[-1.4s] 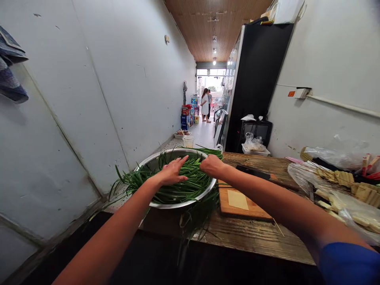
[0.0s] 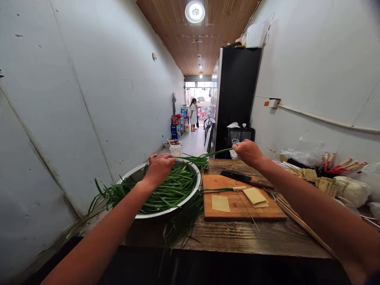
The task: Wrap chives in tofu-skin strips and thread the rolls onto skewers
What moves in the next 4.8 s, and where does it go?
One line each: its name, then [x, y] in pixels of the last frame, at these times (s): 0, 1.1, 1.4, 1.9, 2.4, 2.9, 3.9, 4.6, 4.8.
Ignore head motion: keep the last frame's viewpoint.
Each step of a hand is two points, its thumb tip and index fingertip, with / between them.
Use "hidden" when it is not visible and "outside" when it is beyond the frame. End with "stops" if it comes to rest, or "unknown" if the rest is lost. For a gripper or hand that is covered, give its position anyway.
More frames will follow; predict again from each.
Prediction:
small bunch of green chives: [205, 154] [273, 209] [275, 210] [275, 211] [278, 214] [278, 212] [279, 217] stops
left hand: [173, 165]/[178, 163] [274, 214]/[268, 221] [274, 215]/[268, 222] [272, 215]/[262, 224] [275, 218]/[266, 227] [276, 217]/[269, 224] [275, 221]/[265, 228] [281, 224]/[270, 233] [280, 223]/[272, 232]
right hand: [239, 150]/[238, 152] [291, 217]/[285, 196] [288, 213]/[280, 206] [291, 213]/[282, 214] [288, 218]/[281, 216] [300, 219]/[292, 204] [297, 217]/[288, 217] [295, 221]/[291, 222] [307, 219]/[295, 212]

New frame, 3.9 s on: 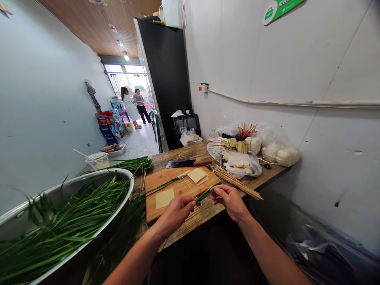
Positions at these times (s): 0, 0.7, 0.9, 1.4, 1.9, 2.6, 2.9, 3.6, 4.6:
small bunch of green chives: [204, 196] [206, 197] [205, 196] [200, 200] [191, 191] [176, 188] [171, 192] [165, 195] [167, 202]
left hand: [199, 202]/[194, 213] [203, 203]/[198, 215] [202, 202]/[201, 211] [201, 202]/[199, 212] [189, 193]/[191, 195] [174, 191]/[176, 196] [172, 190]/[177, 187] [162, 197]/[166, 195] [161, 205]/[166, 206]
right hand: [214, 189]/[212, 191] [214, 192]/[214, 194] [221, 187]/[216, 184] [209, 201]/[202, 191] [195, 193]/[196, 194] [177, 189]/[181, 193] [170, 187]/[173, 189] [169, 196]/[164, 193] [175, 197]/[171, 197]

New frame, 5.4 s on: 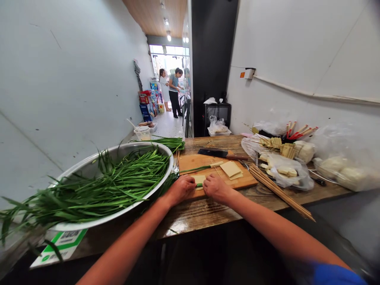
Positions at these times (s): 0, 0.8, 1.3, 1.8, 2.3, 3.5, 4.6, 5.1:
left hand: [197, 187]/[197, 191] [196, 186]/[197, 189] [193, 184]/[196, 187] [197, 186]/[197, 190] [197, 185]/[197, 190] [195, 186]/[196, 188] [193, 182]/[195, 184] [193, 187]/[199, 183]
right hand: [205, 188]/[206, 189] [203, 186]/[205, 189] [204, 185]/[205, 187] [205, 183]/[206, 185] [200, 187]/[201, 187] [200, 184]/[204, 187] stops

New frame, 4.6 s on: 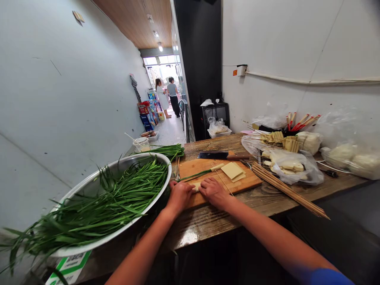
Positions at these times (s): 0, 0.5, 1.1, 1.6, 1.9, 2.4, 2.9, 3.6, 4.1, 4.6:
bamboo skewer: [224, 183] [224, 183] [224, 183] [224, 183] [224, 183] [220, 172] [217, 161] [234, 222] [211, 252] [208, 247]
tofu-skin roll with chives: [217, 167] [217, 167] [217, 167] [217, 167] [217, 167] [217, 167] [216, 153] [235, 197] [201, 200] [201, 197]
left hand: [193, 189]/[196, 191] [194, 195]/[200, 190] [194, 195]/[200, 187] [195, 190]/[198, 183] [192, 185]/[196, 181] [194, 186]/[197, 187] [193, 186]/[197, 186] [192, 185]/[195, 185] stops
right hand: [201, 192]/[202, 192] [200, 190]/[203, 191] [200, 198]/[197, 187] [200, 190]/[197, 184] [202, 186]/[198, 183] [213, 177]/[211, 174] [221, 161]/[221, 163] [240, 220]/[241, 222] [200, 211]/[203, 215] [202, 210]/[200, 213]

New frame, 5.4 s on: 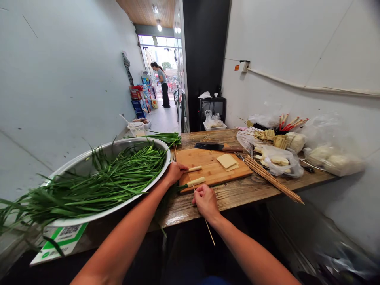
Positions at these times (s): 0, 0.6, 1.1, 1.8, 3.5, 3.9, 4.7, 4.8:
bamboo skewer: [205, 218] [203, 218] [202, 216] [199, 213] [193, 204] [195, 201] [197, 209] [199, 212]
tofu-skin roll with chives: [196, 182] [196, 182] [195, 181] [194, 178] [193, 172] [193, 173] [193, 175] [194, 177]
right hand: [197, 193]/[195, 195] [196, 192]/[194, 194] [195, 190]/[193, 192] [195, 187]/[192, 188] [192, 185]/[192, 189] [194, 187]/[192, 190] [194, 191]/[193, 193] [195, 193]/[193, 195]

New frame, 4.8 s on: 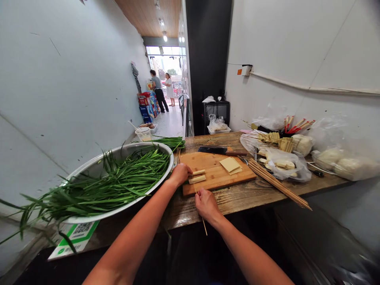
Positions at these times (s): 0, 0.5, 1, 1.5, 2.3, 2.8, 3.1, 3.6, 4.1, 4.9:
pale yellow tofu-skin sheet: [199, 172] [199, 172] [199, 172] [199, 171] [199, 172] [199, 171] [199, 171] [199, 169] [203, 160] [211, 154]
bamboo skewer: [201, 214] [207, 222] [207, 222] [206, 221] [202, 212] [200, 205] [200, 199] [199, 189] [206, 176] [219, 172]
tofu-skin roll with chives: [197, 180] [200, 185] [200, 185] [201, 185] [199, 179] [198, 176] [197, 174] [198, 174] [204, 163] [211, 157]
left hand: [189, 174]/[194, 174] [189, 174]/[194, 174] [188, 173]/[193, 174] [189, 173]/[193, 174] [189, 173]/[193, 174] [190, 173]/[193, 173] [190, 173]/[193, 174] [190, 172]/[192, 169] [186, 173]/[190, 165] [190, 170]/[193, 170]
right hand: [198, 195]/[197, 198] [203, 203]/[201, 206] [203, 203]/[200, 206] [203, 202]/[201, 206] [200, 194]/[199, 198] [199, 190]/[198, 194] [198, 186]/[199, 187] [200, 194]/[202, 198] [210, 184]/[209, 186] [226, 166]/[228, 169]

